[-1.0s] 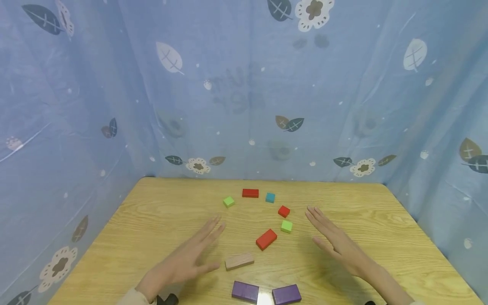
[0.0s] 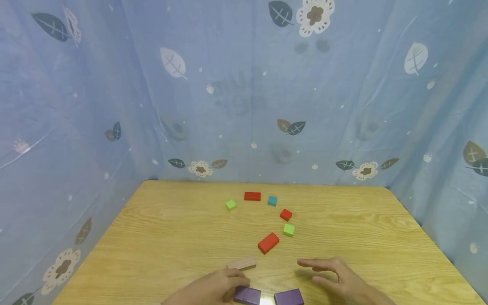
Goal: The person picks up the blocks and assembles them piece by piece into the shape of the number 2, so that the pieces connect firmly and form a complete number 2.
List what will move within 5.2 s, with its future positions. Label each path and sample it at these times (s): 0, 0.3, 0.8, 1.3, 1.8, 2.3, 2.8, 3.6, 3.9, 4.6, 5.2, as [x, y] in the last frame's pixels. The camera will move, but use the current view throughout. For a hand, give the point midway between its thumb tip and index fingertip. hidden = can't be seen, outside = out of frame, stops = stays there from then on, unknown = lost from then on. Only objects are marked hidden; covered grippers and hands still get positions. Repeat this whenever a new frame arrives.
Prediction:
purple rectangular block: [247, 296] [247, 295] [247, 292] [249, 287] stops
purple rectangular block: [289, 298] [289, 298] [289, 298] [289, 298] [289, 298] [289, 298] [289, 298] [295, 285] [293, 282] [287, 277] [282, 278]
left hand: [248, 299] [248, 299] [245, 296] [246, 292] stops
right hand: [308, 269] [309, 278] [310, 276] [311, 275] [311, 274] [307, 281] [292, 304] [298, 290] [296, 288] [289, 283] [285, 284]

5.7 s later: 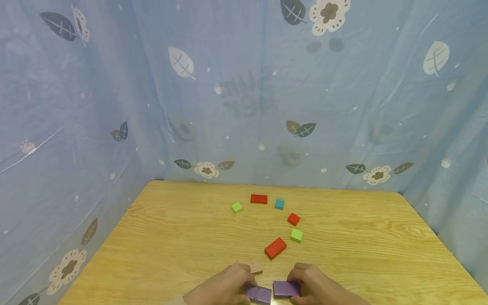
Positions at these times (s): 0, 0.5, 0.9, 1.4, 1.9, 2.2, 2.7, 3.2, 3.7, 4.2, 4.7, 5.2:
purple rectangular block: [287, 290] [284, 290] [282, 285] [280, 288] [279, 289] [280, 291] [278, 292] hidden hidden hidden hidden hidden
plain wooden block: [255, 268] [255, 268] [255, 268] [255, 268] [255, 268] [255, 268] [255, 268] [255, 268] [255, 268] [246, 274] [247, 267] [259, 255]
left hand: [256, 299] [256, 296] [257, 298] [257, 298] [258, 299] [260, 300] [260, 300] [258, 275] [253, 266] [248, 277] [250, 271] [262, 260]
right hand: [289, 294] [286, 292] [279, 292] [271, 295] [269, 297] [269, 299] [268, 300] [267, 299] [270, 296] [269, 295] [267, 299] [266, 299]

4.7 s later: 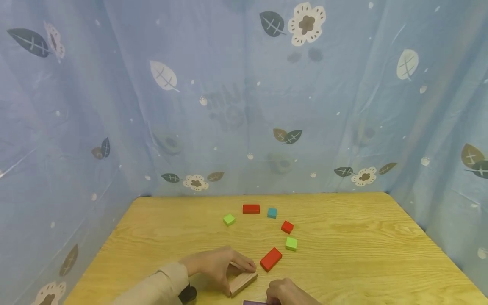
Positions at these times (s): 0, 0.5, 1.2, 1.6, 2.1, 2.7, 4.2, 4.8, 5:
plain wooden block: [243, 282] [255, 268] [263, 279] [263, 288] [264, 291] [264, 292] hidden [272, 287] [272, 287]
left hand: [246, 286] [258, 273] [267, 283] [269, 291] [272, 295] [271, 292] outside stops
right hand: outside outside outside outside outside outside outside [270, 260] [266, 252]

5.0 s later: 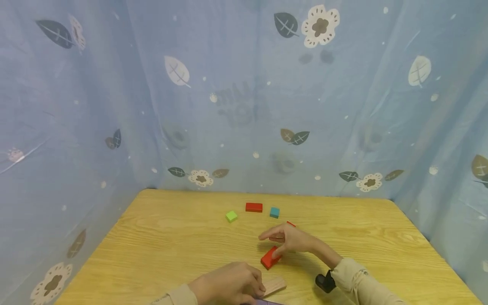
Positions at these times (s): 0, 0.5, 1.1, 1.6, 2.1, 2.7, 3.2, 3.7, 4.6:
red rectangular block: [270, 258] [270, 257] [270, 258] [271, 249] [290, 266] [292, 272] stops
right hand: [268, 250] [269, 261] [271, 264] [272, 254] [289, 271] stops

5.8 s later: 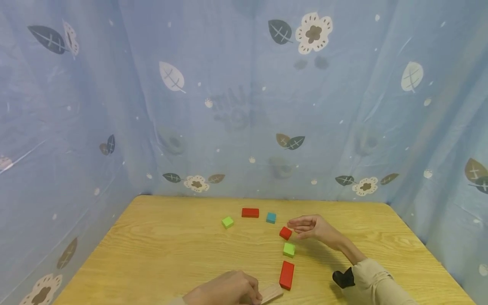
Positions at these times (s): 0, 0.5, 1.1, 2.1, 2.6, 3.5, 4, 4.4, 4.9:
right hand: [295, 231] [291, 238] [288, 243] [288, 246] [291, 251] [290, 258] stops

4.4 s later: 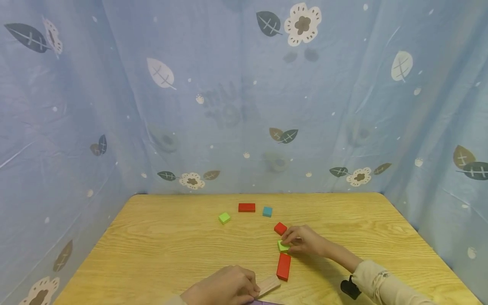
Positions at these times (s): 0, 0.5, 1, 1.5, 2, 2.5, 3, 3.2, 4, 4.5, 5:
small red block: [281, 228] [281, 228] [281, 228] [281, 228] [281, 228] [280, 227] [285, 217] [285, 214] [273, 221] [268, 239] [276, 227]
right hand: [286, 250] [284, 251] [287, 233] [288, 204] [279, 221] [279, 229] [284, 219] [283, 216] [270, 223] [266, 241] [277, 232]

